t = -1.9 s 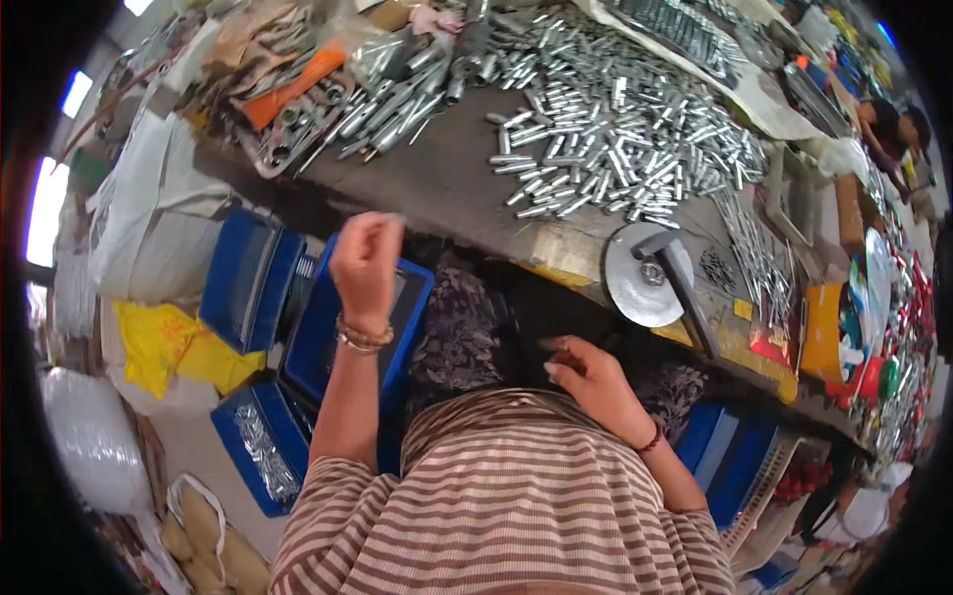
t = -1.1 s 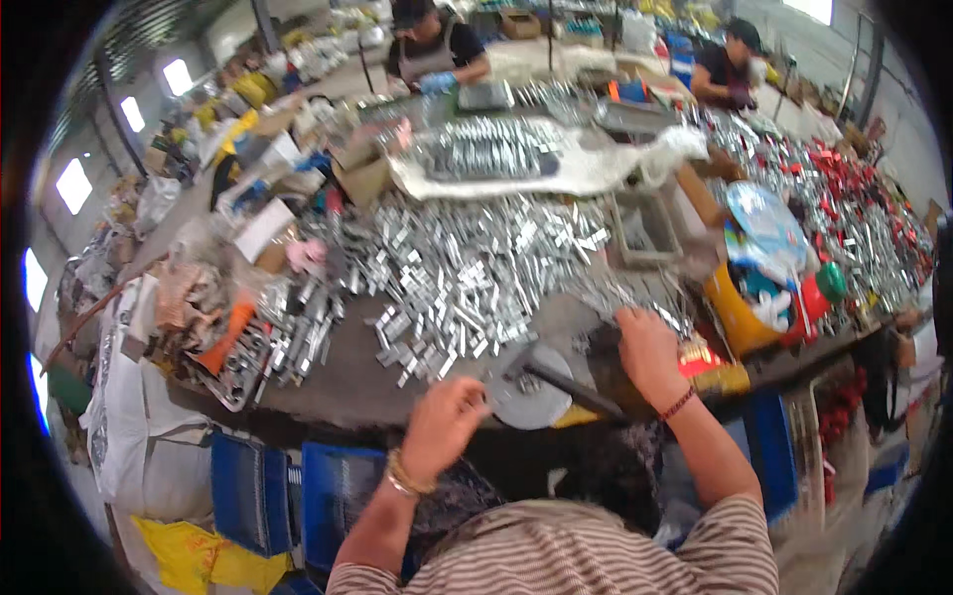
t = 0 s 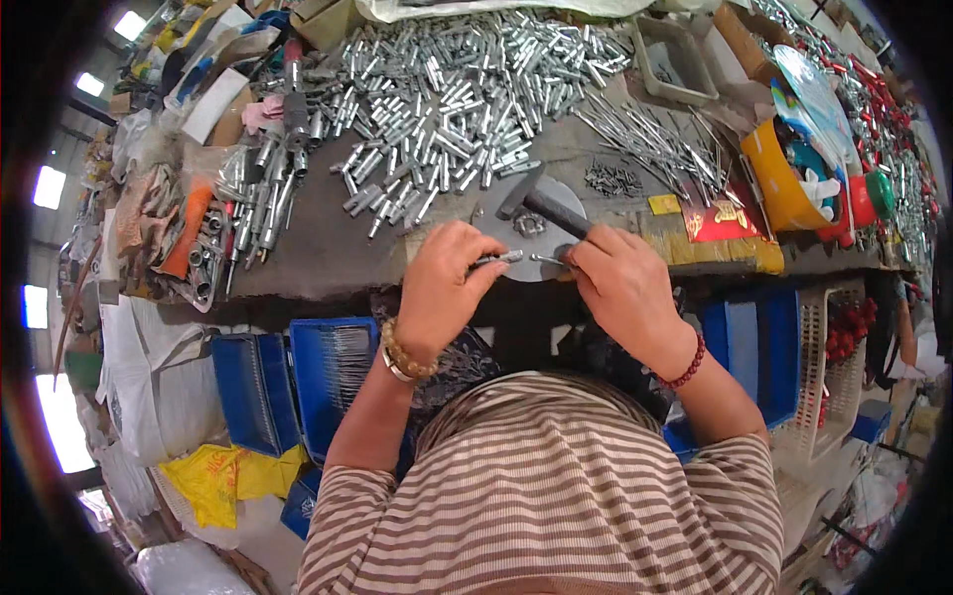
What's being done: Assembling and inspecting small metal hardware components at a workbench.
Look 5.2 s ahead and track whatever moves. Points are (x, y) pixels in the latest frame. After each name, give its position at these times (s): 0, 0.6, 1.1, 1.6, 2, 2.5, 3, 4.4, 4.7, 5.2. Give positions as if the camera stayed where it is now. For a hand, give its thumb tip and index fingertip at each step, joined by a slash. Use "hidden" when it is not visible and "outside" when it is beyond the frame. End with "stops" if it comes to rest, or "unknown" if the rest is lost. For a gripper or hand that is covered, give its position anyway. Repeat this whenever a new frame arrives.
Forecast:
thin steel rod: (551, 260) (543, 262) (548, 268) (541, 261) (553, 267) hidden hidden (546, 264) (537, 298) (510, 311)
left hand: (499, 268)/(494, 254) (495, 268)/(497, 256) (491, 277)/(494, 265) (493, 270)/(496, 263) (501, 277)/(501, 268) (489, 272)/(492, 267) (492, 278)/(489, 272) (496, 272)/(499, 260) (492, 275)/(493, 249) (497, 293)/(466, 254)
right hand: (584, 274)/(579, 262) (576, 268)/(568, 262) (582, 267)/(572, 255) (638, 204)/(638, 199) (592, 231)/(591, 224) (519, 264)/(508, 238) (524, 286)/(501, 264) (586, 267)/(570, 248) (554, 323)/(560, 304) (520, 339)/(517, 313)

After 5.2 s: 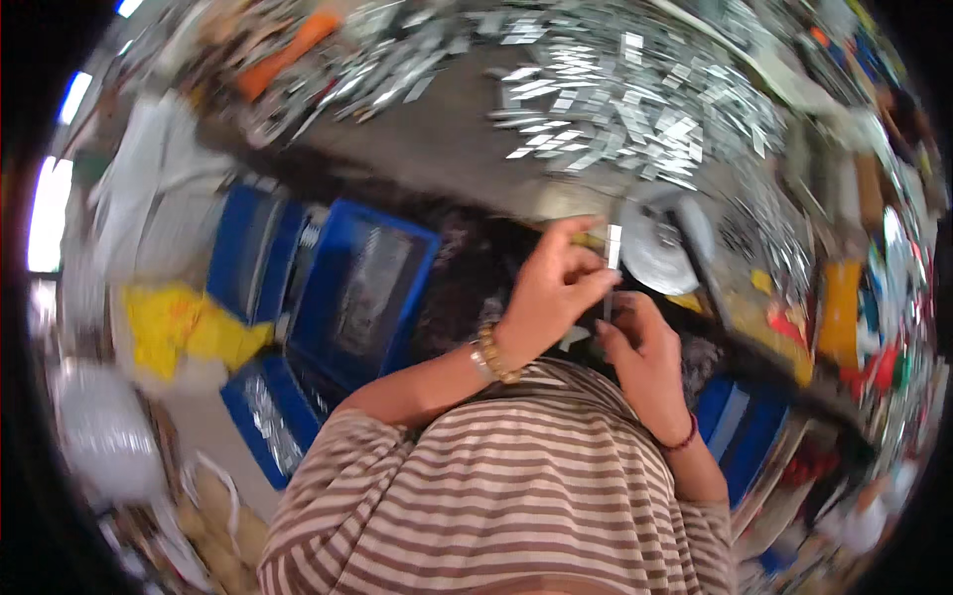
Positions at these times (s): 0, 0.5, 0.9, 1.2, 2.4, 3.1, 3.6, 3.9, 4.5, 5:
chrome socket: (614, 245) (356, 297) hidden hidden hidden hidden hidden hidden hidden hidden
thin steel rod: (608, 297) (370, 289) hidden hidden hidden hidden hidden hidden hidden hidden
chrome socket: hidden hidden hidden hidden (613, 197) (620, 250) (629, 250) (634, 253) (631, 250) (624, 253)
thin steel rod: hidden hidden hidden hidden hidden (677, 281) (658, 269) stops
left hand: (608, 275)/(593, 223) (369, 294)/(353, 290) (351, 312)/(347, 307) (352, 302)/(343, 300) (614, 215)/(618, 194) (620, 260)/(621, 243) (614, 249)/(622, 238) (619, 252)/(629, 241) (615, 248)/(627, 239) (607, 250)/(622, 243)
right hand: (601, 328)/(608, 302) (587, 323)/(586, 287) (586, 323)/(584, 290) (575, 331)/(573, 302) (754, 229)/(752, 225) (676, 281)/(679, 273) (678, 290)/(682, 284) (677, 290)/(682, 284) (679, 280)/(683, 278) (706, 278)/(712, 270)

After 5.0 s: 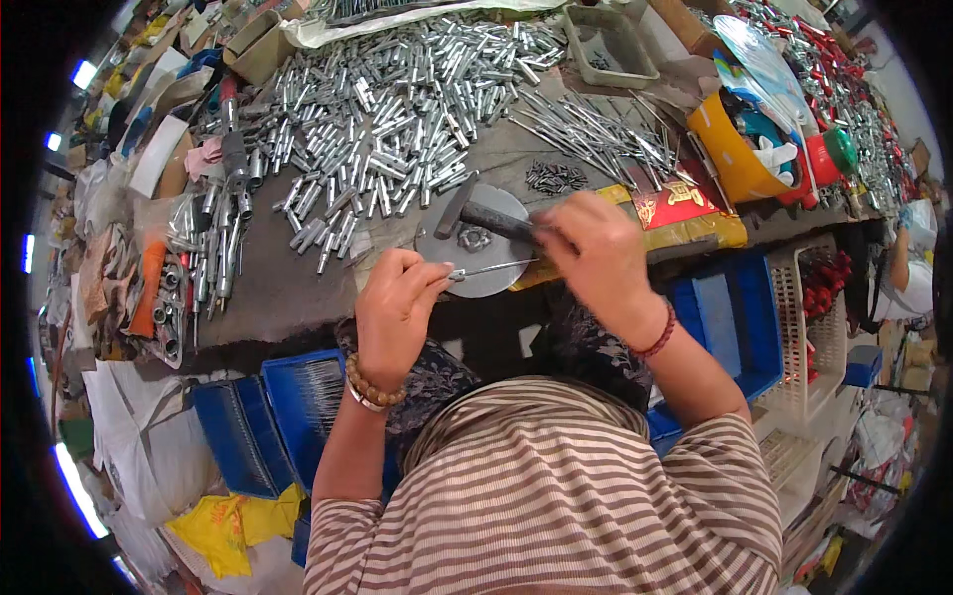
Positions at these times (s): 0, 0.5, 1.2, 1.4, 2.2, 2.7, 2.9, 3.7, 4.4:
thin steel rod: (499, 266) (499, 267) (505, 265) (492, 267) (501, 265) (505, 263) (506, 263) (505, 261) (487, 311)
tiny dark pin: hidden hidden (514, 211) (477, 244) (464, 266) hidden hidden hidden hidden
left hand: (440, 283)/(444, 270) (442, 282)/(445, 268) (446, 280)/(447, 265) (446, 279)/(448, 266) (446, 281)/(447, 266) (448, 279)/(448, 266) (447, 278)/(448, 265) (450, 280)/(450, 265) (450, 295)/(426, 255)
right hand: (544, 238)/(543, 228) (589, 195)/(591, 181) (534, 219)/(521, 203) (502, 249)/(490, 237) (481, 268)/(458, 236) (540, 242)/(518, 199) (555, 264)/(534, 216) (550, 250)/(521, 220) (504, 338)/(504, 324)

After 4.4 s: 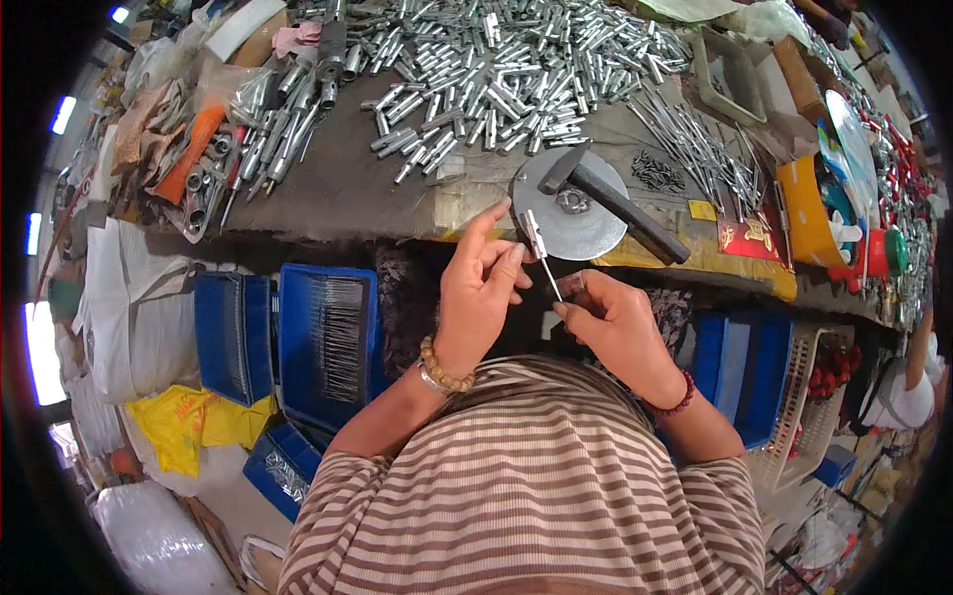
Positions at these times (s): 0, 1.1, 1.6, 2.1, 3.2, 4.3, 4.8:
thin steel rod: hidden hidden hidden hidden (683, 185) (566, 235) (560, 237)
left hand: (521, 252)/(506, 205) (329, 371)/(324, 370) (316, 372)/(311, 374) (298, 226)/(303, 225) (525, 231)/(529, 215) (517, 234)/(527, 218) (516, 237)/(527, 223)
right hand: (561, 311)/(562, 297) (535, 310)/(525, 288) (527, 321)/(514, 300) (532, 324)/(521, 302) (668, 212)/(669, 182) (592, 243)/(594, 237) (587, 254)/(582, 244)

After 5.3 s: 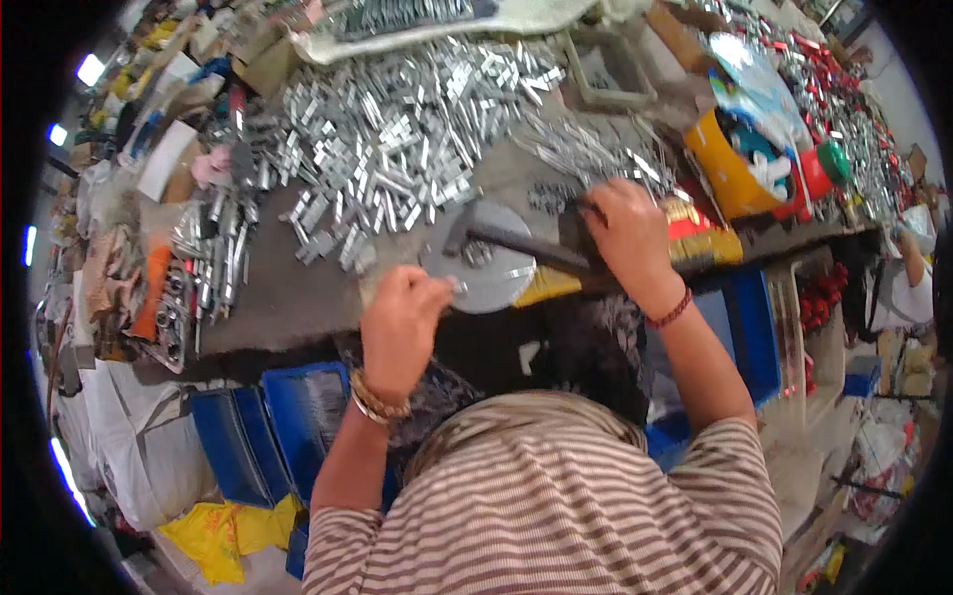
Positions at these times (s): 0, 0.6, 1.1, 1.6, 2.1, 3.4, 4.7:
hammer with dark handle: (514, 242) (514, 242) (514, 242) (514, 242) (514, 242) (519, 307) (515, 266)
chrome socket: (456, 287) (468, 292) (472, 303) (473, 289) (469, 293) (468, 290) (454, 302)
thin steel rod: (499, 278) (507, 281) (510, 294) (498, 287) hidden hidden (478, 343)
tiny dark pin: hidden hidden (563, 232) (476, 281) (470, 292) hidden hidden
left hand: (440, 299)/(446, 286) (460, 299)/(461, 290) (465, 312)/(466, 300) (458, 299)/(454, 291) (456, 301)/(456, 291) (452, 302)/(458, 288) (449, 326)/(419, 288)
right hand: (588, 210)/(594, 202) (585, 216)/(586, 210) (575, 236)/(577, 227) (490, 280)/(469, 243) (484, 286)/(458, 256) (554, 317)/(521, 293) (491, 368)/(493, 358)

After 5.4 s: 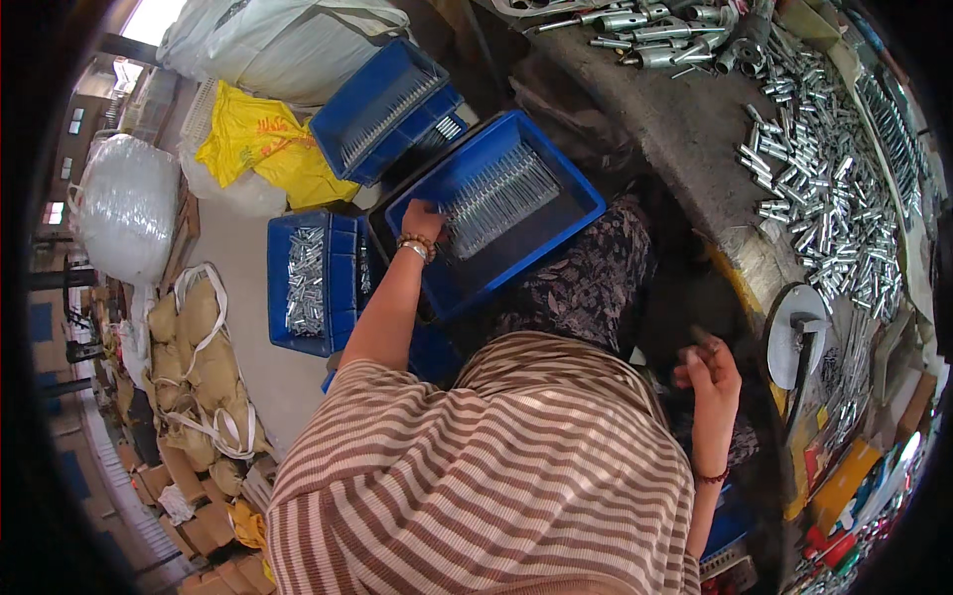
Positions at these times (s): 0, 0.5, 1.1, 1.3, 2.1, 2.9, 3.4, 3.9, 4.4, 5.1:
thin steel rod: hidden hidden hidden hidden (843, 379) (774, 354) (774, 352) (770, 358) (771, 359) (775, 365)
left hand: (441, 214)/(432, 205) (445, 219)/(441, 221) (552, 114)/(548, 109) (738, 191)/(746, 181) (759, 318)/(768, 308) (761, 321)/(773, 315) stops
right hand: (692, 355)/(695, 334) (693, 360)/(694, 340) (675, 360)/(679, 341) (682, 361)/(691, 337) (825, 399)/(840, 390) (773, 381)/(782, 378) (775, 379)/(781, 370) (796, 392)/(806, 386) (818, 392)/(826, 394) (821, 403)/(832, 396)

